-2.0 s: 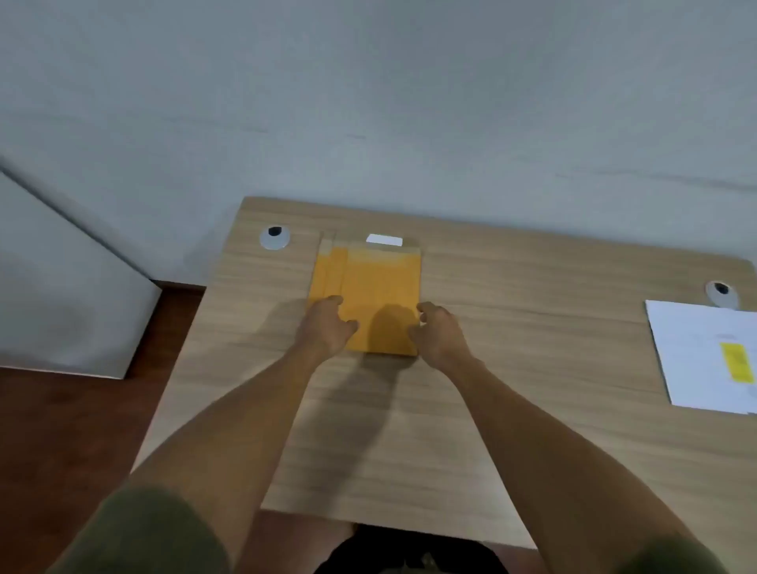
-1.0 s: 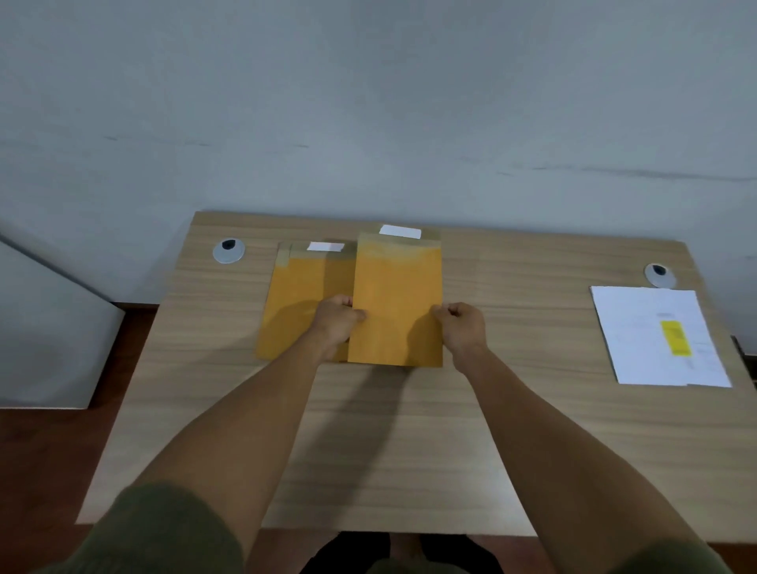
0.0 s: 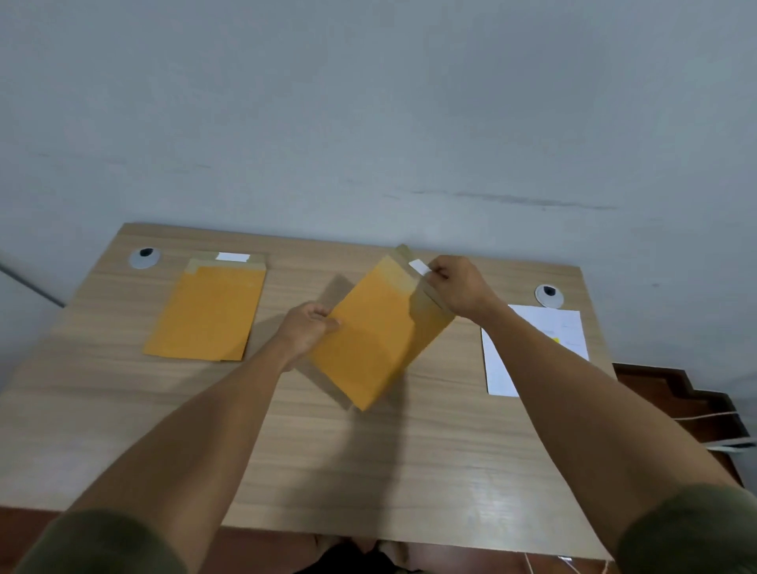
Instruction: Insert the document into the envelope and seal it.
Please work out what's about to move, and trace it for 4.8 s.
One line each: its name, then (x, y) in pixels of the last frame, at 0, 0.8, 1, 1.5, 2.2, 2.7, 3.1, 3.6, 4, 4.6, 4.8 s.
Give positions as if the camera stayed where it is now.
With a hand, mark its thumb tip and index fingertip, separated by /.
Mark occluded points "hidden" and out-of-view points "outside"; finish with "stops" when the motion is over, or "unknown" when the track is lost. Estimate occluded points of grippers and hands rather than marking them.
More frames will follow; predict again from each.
yellow paper envelope: (378, 329) (370, 340) (368, 353) (368, 354) (351, 352) stops
white printed document: (506, 361) (506, 361) (506, 361) (506, 361) (506, 361) (506, 361) (514, 349) (515, 348) (515, 345) (495, 312) (485, 298)
white adhesive backing strip: (420, 267) (432, 335) (428, 349) stops
left hand: (344, 320)/(336, 319) (316, 334)/(321, 330) (314, 347)/(318, 341) (323, 341)/(307, 333) (458, 350)/(448, 337) (503, 369)/(489, 339) (495, 376)/(491, 361) (496, 373)/(493, 361) (496, 374)/(494, 362) (483, 322)/(478, 317) (465, 309)/(463, 310)
right hand: (433, 278)/(432, 287) (431, 355)/(428, 334) (425, 367)/(430, 350) (429, 361)/(437, 348) (520, 373)/(520, 362) (560, 373)/(557, 365) (560, 364)/(553, 360) (541, 353)/(545, 351) (540, 347)/(540, 353) (527, 329)/(522, 333) (520, 313)/(513, 318)

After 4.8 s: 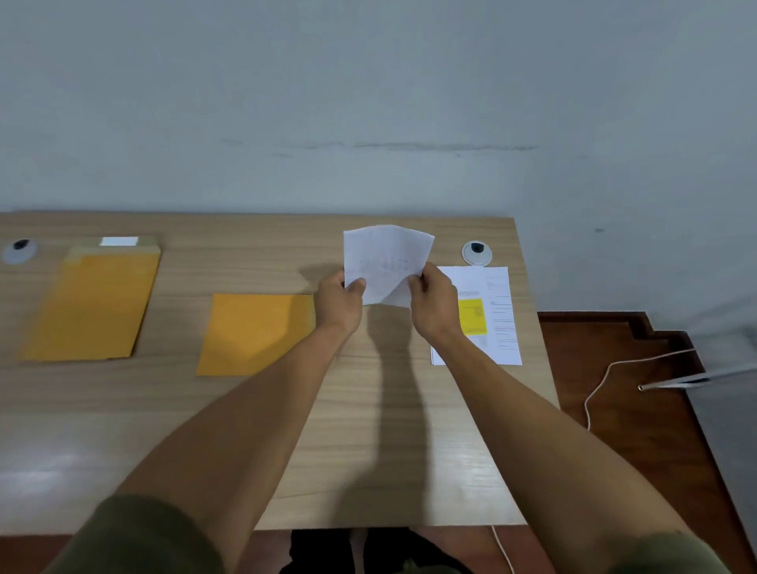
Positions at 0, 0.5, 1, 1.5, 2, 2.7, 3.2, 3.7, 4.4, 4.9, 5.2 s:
yellow paper envelope: (260, 333) (260, 333) (260, 333) (260, 333) (260, 333) (264, 335) (270, 331) (279, 336) (302, 320) (323, 353) (319, 361)
white printed document: (387, 265) (382, 275) (366, 288) (331, 307) (378, 279) (375, 328) (358, 321) (352, 319) (345, 316) hidden hidden
white adhesive backing strip: (333, 330) (333, 330) (333, 330) (333, 330) (333, 330) hidden hidden hidden (360, 295) (363, 308) (345, 299)
left hand: (361, 280)/(362, 281) (355, 293)/(360, 297) (335, 288)/(345, 284) (303, 291)/(311, 293) (312, 330)/(269, 311) (318, 348)/(308, 352) (323, 341)/(313, 352) (327, 336)/(318, 346) (339, 324)/(331, 333) (318, 301)/(322, 293) (298, 311)/(302, 314)
right hand: (419, 279)/(411, 285) (411, 286)/(407, 296) (403, 275)/(404, 265) (377, 274)/(387, 284) (433, 283)/(427, 293) (425, 308)/(420, 320) (397, 314)/(391, 328) (376, 317)/(376, 318) (349, 324)/(348, 325) (354, 335)/(351, 335) (361, 314)/(376, 299)

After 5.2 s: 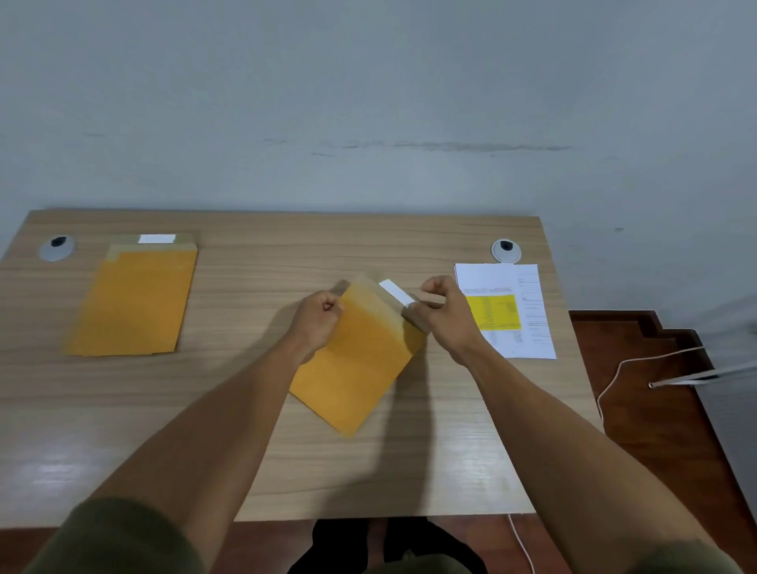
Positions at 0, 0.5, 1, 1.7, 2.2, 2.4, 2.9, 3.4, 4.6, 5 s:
yellow paper envelope: (358, 355) (337, 375) (327, 386) (314, 377) (317, 377) (315, 376) (314, 385) (315, 384) (316, 388) (285, 400)
white adhesive backing strip: (396, 292) (340, 304) (327, 307) (364, 298) (388, 314) stops
left hand: (342, 306)/(346, 308) (306, 315)/(309, 317) (304, 308)/(311, 307) (282, 307)/(288, 309) (283, 310)/(288, 308) (302, 340)/(281, 296) (300, 354)/(299, 318) (296, 352)/(303, 328) (273, 391)/(277, 390) (238, 406)/(239, 396)
right hand: (408, 307)/(421, 293) (375, 328)/(377, 315) (311, 311)/(326, 306) (377, 298)/(375, 302) (412, 309)/(411, 310) (354, 311)/(378, 280) (335, 345)/(326, 316) (330, 345)/(317, 326) (362, 379)/(366, 371) (333, 397)/(333, 393)

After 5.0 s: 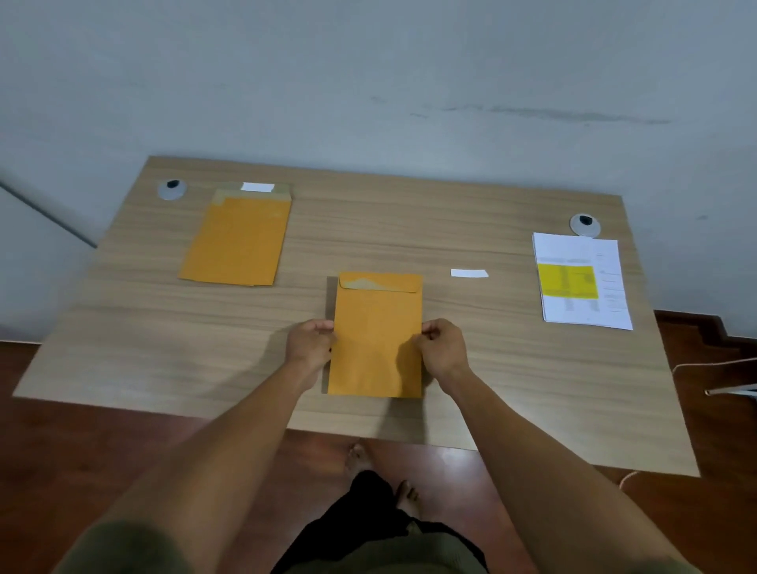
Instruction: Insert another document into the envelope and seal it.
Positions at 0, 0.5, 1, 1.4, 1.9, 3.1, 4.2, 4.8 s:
yellow paper envelope: (377, 335) (303, 346) (231, 354) (232, 350) (235, 349) (217, 341) stops
yellow paper envelope: (245, 237) (245, 237) (245, 237) (245, 237) (245, 237) (247, 237) (338, 310) (406, 282)
left hand: (333, 336)/(334, 328) (248, 349)/(250, 337) (160, 353)/(172, 346) (159, 354)/(171, 342) (161, 335)/(160, 326) (210, 238)/(213, 235) (311, 306)/(310, 301) (350, 282)/(334, 273)
right hand: (418, 339)/(420, 334) (341, 361)/(334, 359) (255, 368)/(239, 370) (252, 370)/(236, 363) (249, 347)/(260, 338) (279, 246)/(274, 249) (386, 245)/(399, 222) (478, 244)/(479, 253)

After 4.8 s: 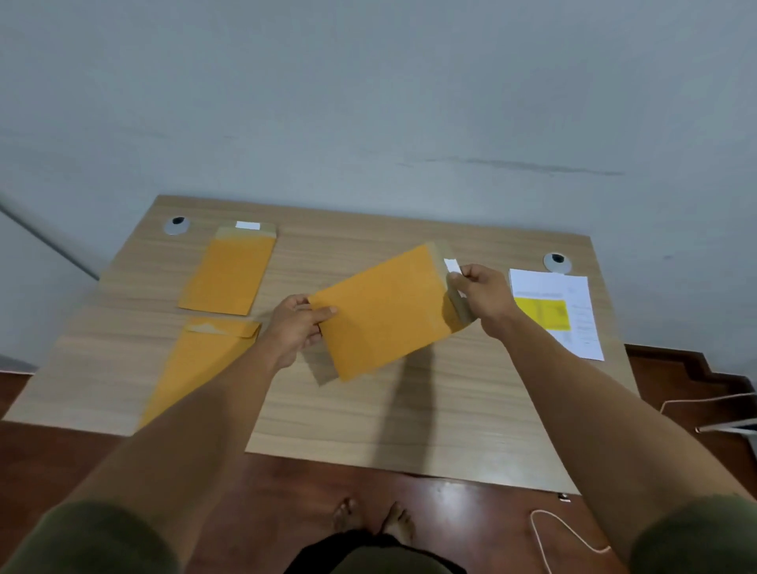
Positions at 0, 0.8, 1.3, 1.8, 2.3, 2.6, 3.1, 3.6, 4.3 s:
yellow paper envelope: (388, 310) (387, 351) stops
left hand: (336, 309)/(323, 301) (329, 345)/(326, 333) (334, 344)/(330, 339) (395, 323)/(387, 313) (501, 318)/(490, 304) (528, 324)/(517, 305) (522, 327)/(518, 301) stops
right hand: (452, 277)/(453, 285) (447, 362)/(445, 353) (444, 362)/(450, 357) (477, 347)/(477, 343) (552, 334)/(552, 328) (580, 325)/(581, 319) (579, 311)/(578, 306) (565, 310)/(586, 308) (572, 306)/(574, 304)

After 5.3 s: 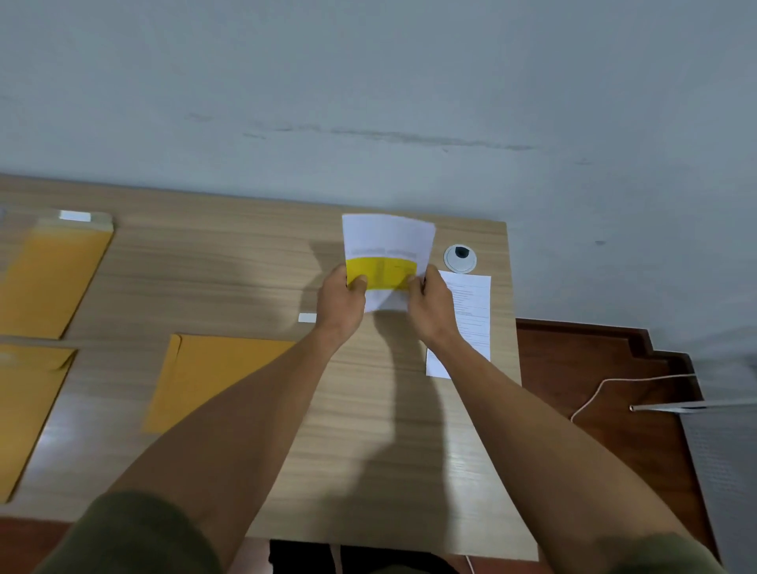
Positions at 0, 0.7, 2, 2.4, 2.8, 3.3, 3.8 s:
yellow paper envelope: (221, 381) (221, 381) (221, 381) (226, 383) (220, 387) (240, 381) (241, 385)
document with yellow highlight: (384, 265) (317, 337) (358, 375) (348, 400) (332, 380) (317, 380) (311, 388)
left hand: (361, 279)/(363, 281) (299, 336)/(301, 324) (294, 400)/(242, 358) (290, 404)/(255, 369) (287, 400)/(274, 409) (300, 384)/(284, 402) (289, 393)/(272, 410)
right hand: (417, 277)/(414, 287) (364, 300)/(389, 274) (421, 381)/(428, 399) (411, 390)/(415, 401) (393, 375)/(394, 388) (343, 379)/(344, 393) (321, 402)/(327, 401)

